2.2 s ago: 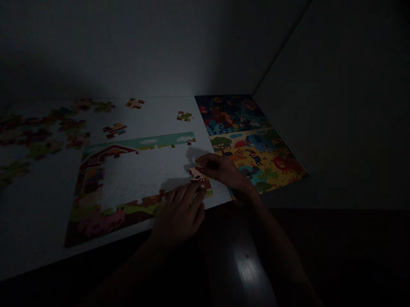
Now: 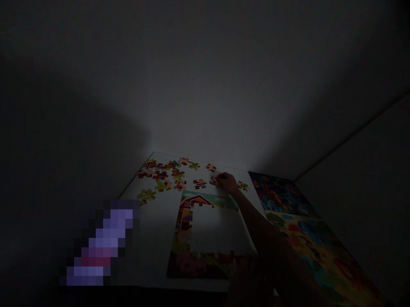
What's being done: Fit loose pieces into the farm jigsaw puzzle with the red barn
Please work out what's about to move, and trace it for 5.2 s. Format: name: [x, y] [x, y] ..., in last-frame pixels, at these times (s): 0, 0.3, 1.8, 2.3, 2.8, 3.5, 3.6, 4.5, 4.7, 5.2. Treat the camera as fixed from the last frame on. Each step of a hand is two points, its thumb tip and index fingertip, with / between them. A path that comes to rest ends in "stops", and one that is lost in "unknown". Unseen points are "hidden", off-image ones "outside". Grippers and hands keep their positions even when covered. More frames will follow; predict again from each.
pink and dark red puzzle piece: [211, 167] [211, 167] [211, 167] [214, 169] [219, 172] [237, 195] [240, 200] [265, 232] [265, 235] [264, 242]
left hand: [269, 292]/[271, 278] [269, 297]/[272, 287] unknown
right hand: [217, 179]/[217, 179] [217, 179]/[216, 179] [210, 171]/[214, 167] unknown

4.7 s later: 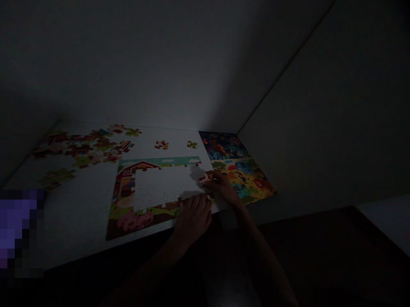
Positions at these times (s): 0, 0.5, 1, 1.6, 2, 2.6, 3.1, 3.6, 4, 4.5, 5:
pink and dark red puzzle piece: [206, 179] [205, 185] [203, 186] [202, 187] [202, 187] [202, 186] [202, 187] [198, 188] stops
left hand: [208, 211]/[210, 202] [207, 210]/[209, 203] [207, 210]/[209, 202] [207, 211]/[209, 202] [206, 210]/[209, 202] [203, 210]/[209, 201] [149, 229]/[157, 216] [117, 234]/[121, 215] [115, 218]/[120, 202] [169, 168]/[172, 161] [167, 164]/[171, 161]
right hand: [206, 182]/[206, 174] [208, 185]/[207, 181] [207, 185]/[206, 182] [207, 186]/[205, 183] [205, 186]/[204, 184] [208, 192]/[202, 186] [208, 193]/[202, 189] [201, 196]/[196, 192] [204, 175]/[200, 173] [196, 146]/[195, 142] [191, 148]/[193, 141]

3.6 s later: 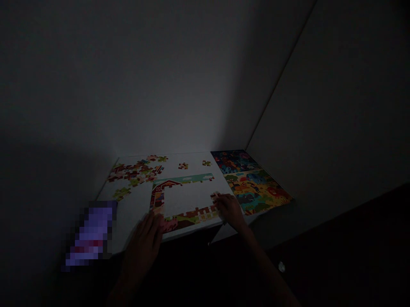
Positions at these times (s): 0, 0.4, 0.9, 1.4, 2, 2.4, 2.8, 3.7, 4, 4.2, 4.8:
left hand: [160, 231]/[161, 218] [157, 220]/[160, 209] [191, 182]/[192, 177] [189, 179]/[192, 177] [189, 178]/[191, 177] stops
right hand: [219, 203]/[214, 201] [219, 186]/[216, 185] [210, 163]/[209, 161] [207, 165]/[207, 160] [206, 167]/[207, 162] [207, 164]/[208, 158] [207, 163]/[210, 162] [196, 167]/[194, 165] [185, 169]/[187, 163] [185, 169]/[187, 165] [188, 167]/[193, 163]

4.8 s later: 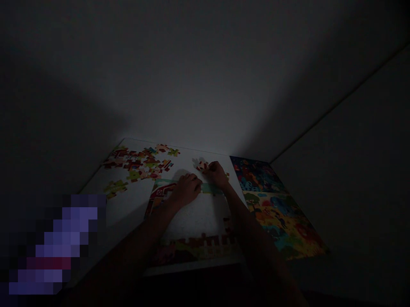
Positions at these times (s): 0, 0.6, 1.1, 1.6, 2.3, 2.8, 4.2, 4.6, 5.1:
pink and brown cow-pattern puzzle piece: [202, 165] [224, 185] [224, 195] [229, 200] [229, 205] stops
right hand: [204, 170]/[210, 166] [227, 188]/[230, 183] [230, 198]/[228, 190] [234, 204]/[229, 194] [235, 208]/[229, 199] [233, 208]/[229, 199] [232, 215]/[228, 206] [229, 216]/[226, 207] [226, 220]/[226, 207]

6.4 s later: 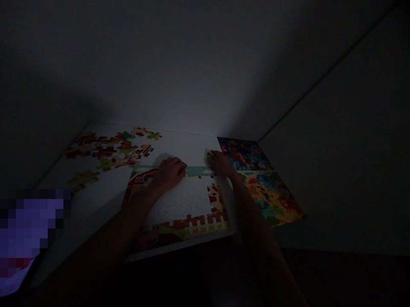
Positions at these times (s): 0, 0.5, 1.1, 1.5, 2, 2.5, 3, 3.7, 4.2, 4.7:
yellow-green puzzle piece: [211, 157] [213, 158] [215, 159] [211, 161] [211, 174] [211, 178] stops
left hand: [183, 169]/[186, 168] [185, 170]/[187, 168] [199, 188]/[204, 186] [201, 199]/[207, 190] [201, 200]/[207, 190] [199, 197]/[207, 188] [200, 196]/[208, 186] stops
right hand: [209, 160]/[209, 152] [208, 161]/[213, 151] [213, 156]/[214, 154] [213, 157]/[213, 155] [214, 169]/[214, 168] [214, 176]/[215, 173] [215, 178]/[214, 174] [217, 181]/[213, 175] [215, 180]/[212, 176] [215, 178]/[213, 176]

